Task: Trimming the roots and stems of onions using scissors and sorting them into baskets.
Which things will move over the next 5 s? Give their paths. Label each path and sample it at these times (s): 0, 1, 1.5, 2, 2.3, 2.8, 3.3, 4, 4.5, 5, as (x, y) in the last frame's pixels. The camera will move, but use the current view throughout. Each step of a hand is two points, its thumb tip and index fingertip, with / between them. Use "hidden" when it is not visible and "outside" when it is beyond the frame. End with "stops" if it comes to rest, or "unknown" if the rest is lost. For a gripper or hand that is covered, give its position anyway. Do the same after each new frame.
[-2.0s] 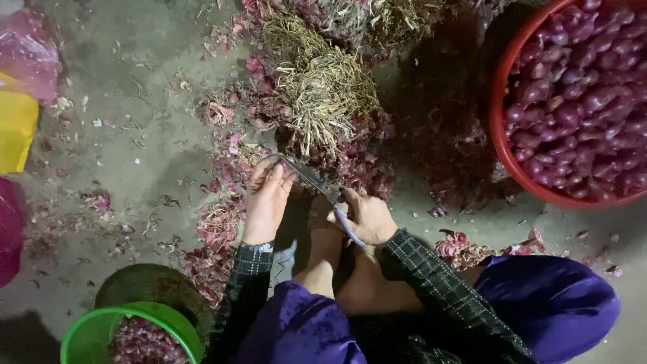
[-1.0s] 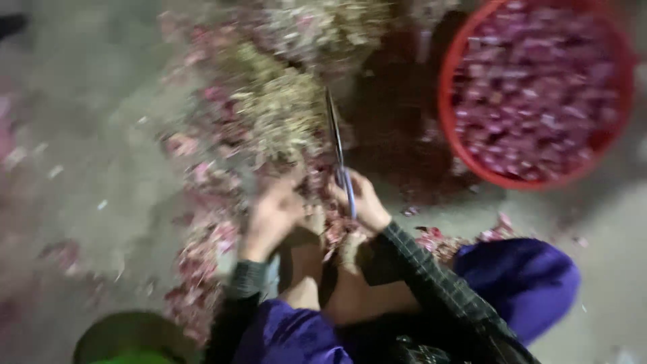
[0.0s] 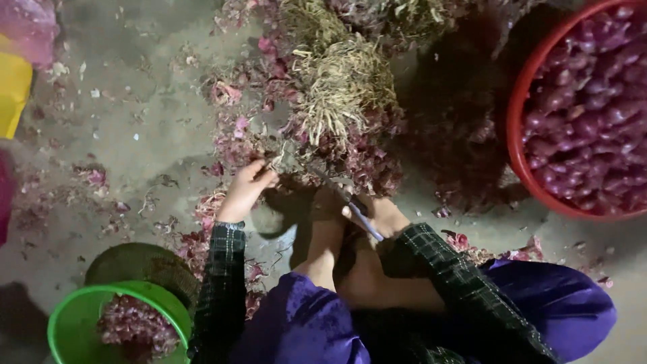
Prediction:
scissors with lavender handles: (346, 197) (352, 183) (336, 186) (348, 171) (352, 171) (360, 171) (357, 172) (336, 176) (332, 173) (330, 177)
small purple onion: (269, 170) (291, 181) (323, 196) (326, 203) (324, 197) hidden hidden hidden hidden hidden
small purple onion: hidden hidden hidden hidden hidden hidden (282, 78) (270, 140) (270, 147) (276, 144)
left hand: (271, 172)/(272, 165) (297, 186)/(300, 175) (325, 204)/(322, 194) (326, 198)/(328, 190) (327, 211)/(332, 188) (146, 283)/(139, 296) (291, 87)/(279, 66) (277, 141)/(274, 132) (280, 149)/(281, 142) (271, 145)/(273, 137)
right hand: (347, 220)/(361, 213) (342, 206)/(355, 212) (333, 212)/(345, 205) (342, 200)/(346, 203) (343, 196)/(346, 203) (358, 190)/(370, 183) (356, 196)/(366, 188) (335, 189)/(347, 191) (336, 190)/(345, 181) (332, 200)/(347, 177)

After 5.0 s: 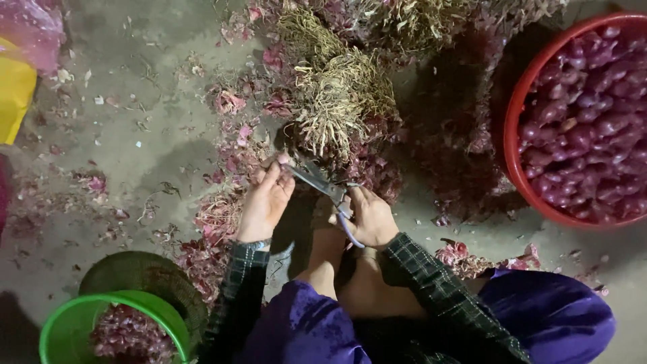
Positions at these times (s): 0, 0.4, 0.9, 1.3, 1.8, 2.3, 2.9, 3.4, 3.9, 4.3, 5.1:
scissors with lavender handles: (333, 194) (330, 196) (334, 194) (327, 200) (331, 199) (345, 165) (344, 175) (353, 170) (344, 179) (354, 170) (348, 174)
small purple onion: (282, 162) (284, 167) (282, 168) (282, 168) (285, 171) (318, 191) (323, 197) (323, 201) (321, 198) (323, 198) (320, 193)
left hand: (277, 162)/(278, 155) (282, 170)/(284, 162) (273, 168)/(275, 158) (283, 177)/(277, 157) (292, 182)/(283, 160) (321, 200)/(316, 184) (322, 209)/(315, 188) (319, 203)/(323, 188) (318, 210)/(317, 195) (325, 213)/(321, 180) (319, 203)/(316, 193)
right hand: (336, 217)/(350, 194) (331, 218)/(346, 196) (336, 218)/(347, 201) (332, 223)/(343, 205) (334, 223)/(343, 210) (331, 195)/(334, 190) (333, 201)/(339, 198) (334, 201)/(334, 199) (335, 205)/(336, 201) (337, 200)/(337, 194) (326, 207)/(331, 197)

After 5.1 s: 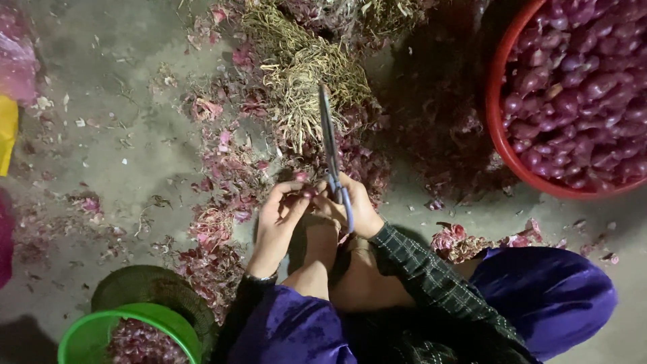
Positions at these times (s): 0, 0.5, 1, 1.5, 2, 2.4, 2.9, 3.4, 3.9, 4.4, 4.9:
scissors with lavender handles: (333, 167) (339, 166) (332, 171) (331, 170) (346, 184) (328, 204) (336, 198) (462, 143) (533, 151) (373, 179) (375, 185)
small purple onion: (306, 189) (306, 191) (302, 187) (306, 188) (286, 183) (286, 179) (289, 181) hidden hidden hidden hidden
left hand: (306, 200)/(302, 189) (304, 195)/(305, 189) (306, 196)/(302, 188) (310, 199)/(302, 191) (280, 184)/(281, 177) (280, 186)/(279, 171) (285, 184)/(287, 171) (291, 159)/(286, 143) (259, 134)/(262, 124) (286, 128)/(283, 122) (280, 131)/(274, 120)
right hand: (314, 203)/(319, 192) (312, 197)/(319, 185) (322, 197)/(324, 194) (322, 198)/(327, 195) (342, 205)/(350, 200) (336, 229)/(349, 211) (341, 222)/(349, 212) (492, 123)/(473, 132) (535, 138)/(527, 135) (376, 212)/(385, 196) (377, 214)/(386, 201)

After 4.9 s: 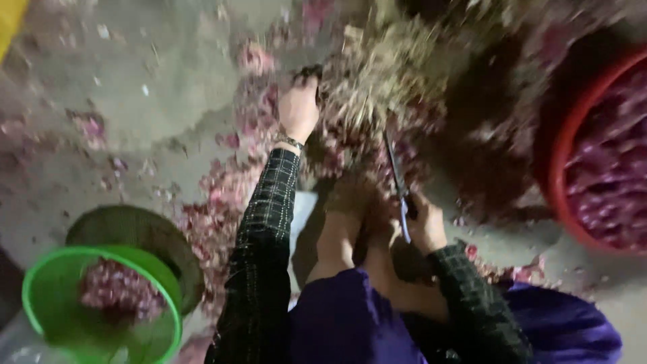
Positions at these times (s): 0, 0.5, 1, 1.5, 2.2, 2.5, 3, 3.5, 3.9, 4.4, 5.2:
scissors with lavender handles: (398, 184) (362, 166) (358, 154) (356, 182) (360, 199) (357, 201) (359, 199) (446, 161) outside (375, 211) (349, 210)
small purple onion: (309, 79) (306, 110) (308, 117) (295, 133) (312, 159) (310, 159) (314, 160) hidden hidden hidden hidden
small purple onion: hidden hidden hidden hidden hidden hidden hidden hidden hidden (301, 166) (305, 193)
left hand: (314, 100)/(312, 86) (312, 115)/(309, 97) (314, 121)/(311, 107) (292, 141)/(291, 122) (311, 161)/(309, 149) (316, 168)/(306, 147) (322, 170)/(312, 149) (340, 167)/(346, 159) (318, 139)/(309, 128) (311, 170)/(308, 163) (315, 199)/(312, 194)
right hand: (393, 213)/(405, 203) (364, 186)/(374, 191) (360, 171)/(368, 166) (358, 202)/(373, 175) (358, 220)/(368, 201) (359, 220)/(368, 207) (362, 221)/(370, 206) (448, 175)/(431, 178) (603, 170)/(613, 174) (371, 229)/(376, 210) (361, 235)/(370, 221)

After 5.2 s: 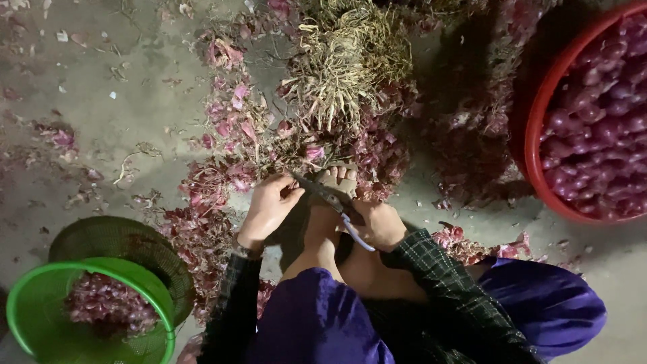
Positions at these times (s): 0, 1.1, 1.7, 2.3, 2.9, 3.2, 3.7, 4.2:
scissors with lavender handles: (335, 203) (359, 186) (361, 183) (331, 179) (326, 178) (338, 179) (343, 187) (357, 172)
small purple onion: (285, 128) (285, 128) (289, 126) (285, 141) (289, 145) (285, 146) hidden hidden
left hand: (300, 194)/(297, 189) (270, 182)/(267, 186) (298, 134)/(296, 118) (294, 147)/(292, 140) (299, 154)/(294, 142) (292, 150)/(296, 138) (239, 177)/(241, 163) (285, 151)/(290, 147)
right hand: (348, 228)/(356, 213) (358, 205)/(369, 198) (359, 204)/(368, 193) (329, 194)/(343, 190) (330, 204)/(343, 196) (338, 196)/(345, 190) (344, 204)/(354, 192) (356, 193)/(363, 186)

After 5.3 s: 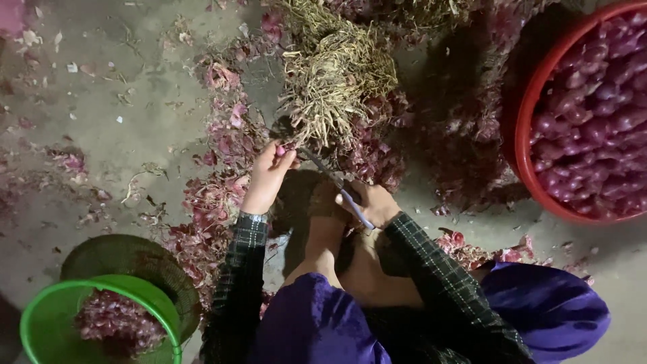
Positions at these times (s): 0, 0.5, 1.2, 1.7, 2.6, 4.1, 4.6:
scissors with lavender handles: (338, 186) (338, 188) (349, 161) (389, 158) (437, 181) (375, 206) (375, 211)
small purple onion: (281, 151) (286, 156) (306, 160) (370, 183) (402, 194) (365, 195) (357, 173)
left hand: (290, 154)/(289, 152) (294, 159)/(291, 156) (311, 173)/(308, 149) (361, 201)/(379, 185) (389, 211)/(390, 204) (366, 189)/(363, 170) (354, 183)/(358, 155)
right hand: (341, 205)/(353, 198) (344, 211)/(356, 203) (338, 186)/(340, 185) (364, 189)/(369, 194) (406, 211)/(409, 198) (376, 237)/(386, 214) (372, 243)/(385, 215)

